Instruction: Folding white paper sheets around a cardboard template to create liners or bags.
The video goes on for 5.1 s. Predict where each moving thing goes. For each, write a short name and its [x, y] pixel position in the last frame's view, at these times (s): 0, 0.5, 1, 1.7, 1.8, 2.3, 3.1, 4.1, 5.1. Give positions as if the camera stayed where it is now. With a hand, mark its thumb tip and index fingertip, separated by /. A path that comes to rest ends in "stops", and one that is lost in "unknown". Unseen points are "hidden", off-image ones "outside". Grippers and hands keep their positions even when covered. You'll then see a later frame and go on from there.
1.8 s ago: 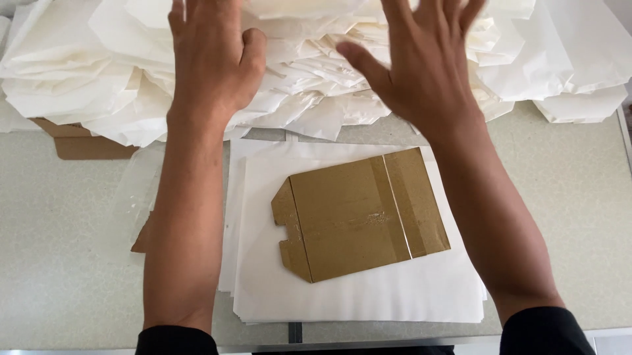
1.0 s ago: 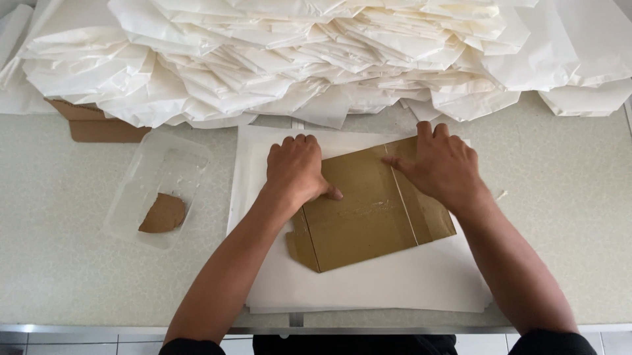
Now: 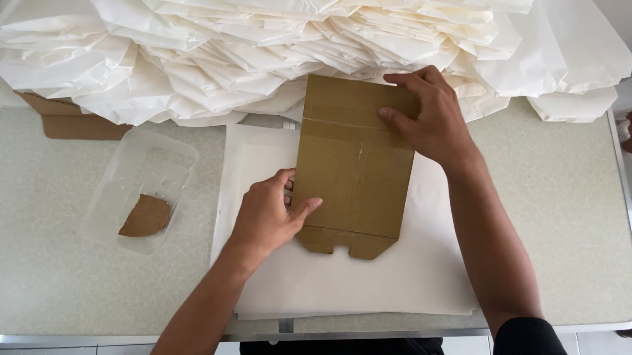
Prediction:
brown hinged cardboard template: [354, 166] [353, 177] [355, 192] [353, 200] [353, 202] [362, 202] [363, 203] [362, 197] [355, 204]
white paper sheet: [354, 273] [354, 273] [354, 273] [354, 273] [354, 273] [293, 230] [289, 227] [288, 224] [292, 232]
left hand: [319, 200]/[296, 178] [332, 212]/[300, 186] [334, 217]/[299, 187] [289, 189]/[281, 149] [290, 187]/[282, 152] [292, 190]/[282, 160] [282, 170]/[280, 168] [285, 166]/[284, 152] [311, 177]/[294, 171]
right hand: [382, 112]/[386, 80] [367, 130]/[369, 96] [371, 144]/[370, 107] [371, 166]/[368, 113] [371, 167]/[368, 113] [380, 174]/[378, 107] [380, 174]/[378, 109] [380, 167]/[377, 106] [375, 160]/[394, 130]

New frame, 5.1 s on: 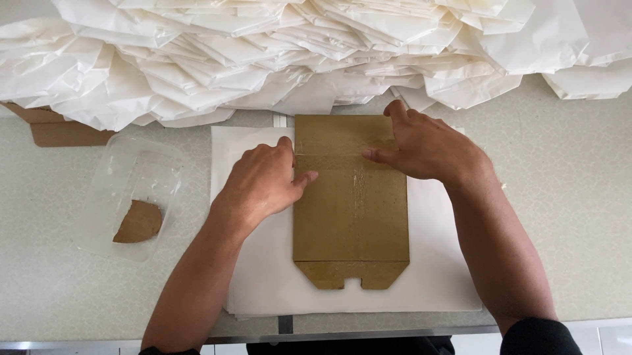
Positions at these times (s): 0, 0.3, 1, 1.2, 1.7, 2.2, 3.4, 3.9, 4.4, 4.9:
brown hinged cardboard template: [351, 200] [349, 201] [348, 203] [349, 204] [354, 196] [350, 192] [356, 169] [353, 165] stops
white paper sheet: [274, 242] [273, 274] [273, 274] [273, 274] [273, 274] [273, 274] [273, 236] stops
left hand: [304, 174]/[286, 167] [306, 171]/[283, 157] [314, 197]/[285, 182] [317, 196]/[287, 185] [319, 190]/[285, 189] [248, 118]/[262, 146] [280, 174]/[262, 154] [280, 174]/[259, 154] [263, 174]/[259, 157] [261, 178]/[259, 159]
right hand: [371, 153]/[391, 118] [365, 151]/[393, 119] [384, 181]/[412, 140] [378, 185]/[406, 148] [380, 184]/[420, 140] [418, 211]/[423, 111] [412, 72]/[419, 79] [410, 90]/[432, 63] [394, 142]/[408, 105] [396, 121]/[409, 108]

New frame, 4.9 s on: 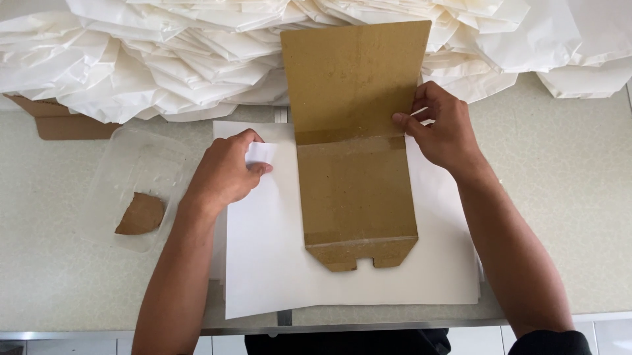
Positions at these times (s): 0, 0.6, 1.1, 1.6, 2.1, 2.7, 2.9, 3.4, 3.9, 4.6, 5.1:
brown hinged cardboard template: [354, 158] [355, 158] [352, 160] [358, 161] [374, 151] [373, 136] [372, 136] [365, 134] [365, 134] [360, 117] [360, 117]
white paper sheet: [275, 227] [274, 227] [273, 228] [314, 232] [335, 242] [344, 250] [343, 252] [344, 257] [344, 258] [347, 255] [351, 243]
left hand: [262, 172]/[260, 154] [265, 172]/[261, 150] [259, 170]/[253, 144] [320, 165]/[320, 128] [346, 168]/[343, 145] [366, 198]/[368, 174] [369, 204]/[369, 174] [373, 212]/[374, 178] [374, 212]/[374, 175] [373, 212]/[372, 174] [357, 205]/[364, 173]
right hand: [395, 118]/[407, 106] [396, 117]/[410, 106] [402, 115]/[411, 107] [401, 113]/[410, 107] [403, 113]/[411, 109] [404, 113]/[411, 108] [402, 113]/[412, 110] [404, 111]/[411, 109] [404, 114]/[412, 110] [430, 146]/[439, 142] [433, 132]/[443, 136]

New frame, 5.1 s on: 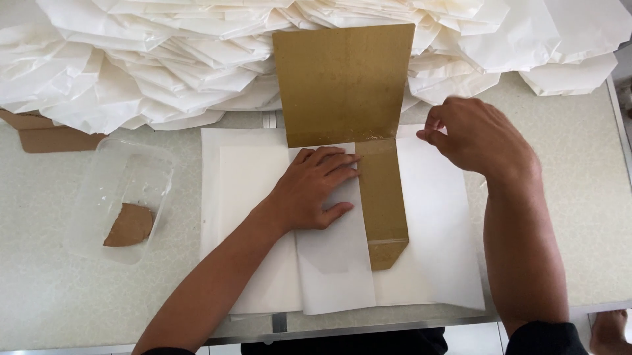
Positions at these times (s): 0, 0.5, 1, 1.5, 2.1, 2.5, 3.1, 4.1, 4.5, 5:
white paper sheet: [346, 245] [345, 245] [345, 244] [355, 230] [358, 230] [359, 212] [357, 250] [355, 231] [353, 266] [358, 268]
left hand: [350, 206]/[356, 174] [348, 208]/[352, 181] [343, 211]/[351, 184] [336, 193]/[346, 167] [346, 201]/[354, 179] [354, 284]/[361, 272] [394, 202]/[389, 191] [347, 201]/[352, 184] [356, 174]/[337, 175] [355, 169]/[343, 159]
right hand: [422, 131]/[432, 135] [428, 139]/[429, 125] [380, 143]/[380, 127] [360, 155]/[353, 147] [370, 175]/[358, 167] [364, 160]/[354, 156] [355, 145]/[358, 157] [359, 146]/[355, 147] [337, 229]/[333, 228] [301, 212]/[286, 189]

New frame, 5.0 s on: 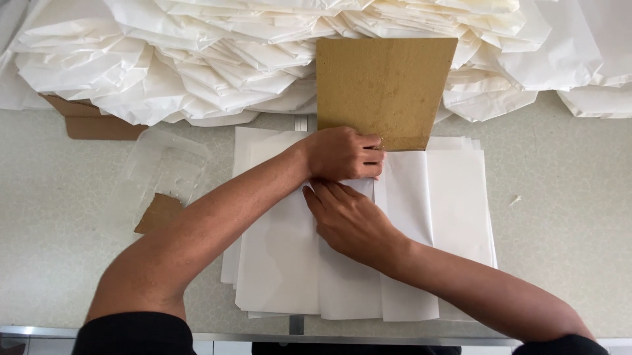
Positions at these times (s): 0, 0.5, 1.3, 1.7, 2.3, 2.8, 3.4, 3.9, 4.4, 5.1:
brown hinged cardboard template: [381, 104] [381, 104] [379, 106] [379, 139] [374, 180] [374, 180] [368, 180] [369, 178] [358, 165] [376, 201]
white paper sheet: [375, 276] [378, 232] [377, 236] [378, 236] [377, 272] [381, 274] [409, 284] [413, 290] [421, 259] [497, 124]
left hand: [378, 177]/[367, 167] [385, 172]/[371, 165] [359, 177]/[361, 191] [359, 224]/[376, 202] [354, 235]/[357, 232] [364, 284]/[351, 249] [380, 292]/[401, 269] [382, 295]/[407, 275] [383, 322]/[407, 305] [285, 322]/[332, 321]
right hand: [323, 215]/[309, 191] [317, 313]/[295, 281] [441, 84]/[464, 49] [475, 147]/[458, 131] [450, 140]/[443, 136] [419, 164]/[423, 151] [405, 147]/[422, 129] [398, 140]/[428, 145] [398, 124]/[391, 119] [302, 145]/[330, 135]

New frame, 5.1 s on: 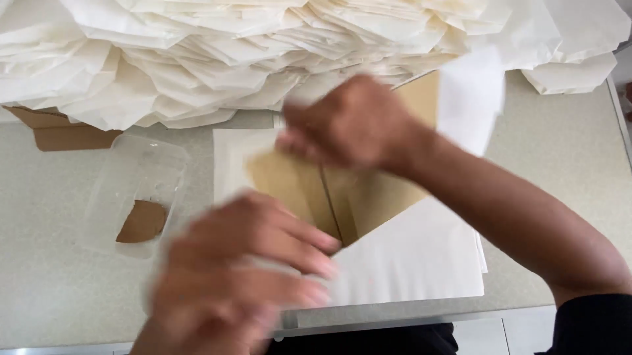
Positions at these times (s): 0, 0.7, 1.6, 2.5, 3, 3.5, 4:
brown hinged cardboard template: [360, 187] [353, 223] [357, 210] [361, 205] [354, 219] stops
white paper sheet: [468, 102] [344, 100] [343, 101] [352, 97] [350, 111] [339, 120] [339, 123]
left hand: [271, 299]/[320, 298] [306, 165]/[297, 186] [284, 105]/[289, 129] [329, 154]/[298, 129] [318, 177]/[309, 153] [331, 167]/[303, 142] [332, 164]/[307, 137]
right hand: [283, 137]/[309, 125] [303, 222]/[313, 213] [393, 176]/[416, 150] [392, 96]/[381, 102] [402, 81]/[411, 62] [380, 146]/[380, 122] [359, 150]/[371, 118]

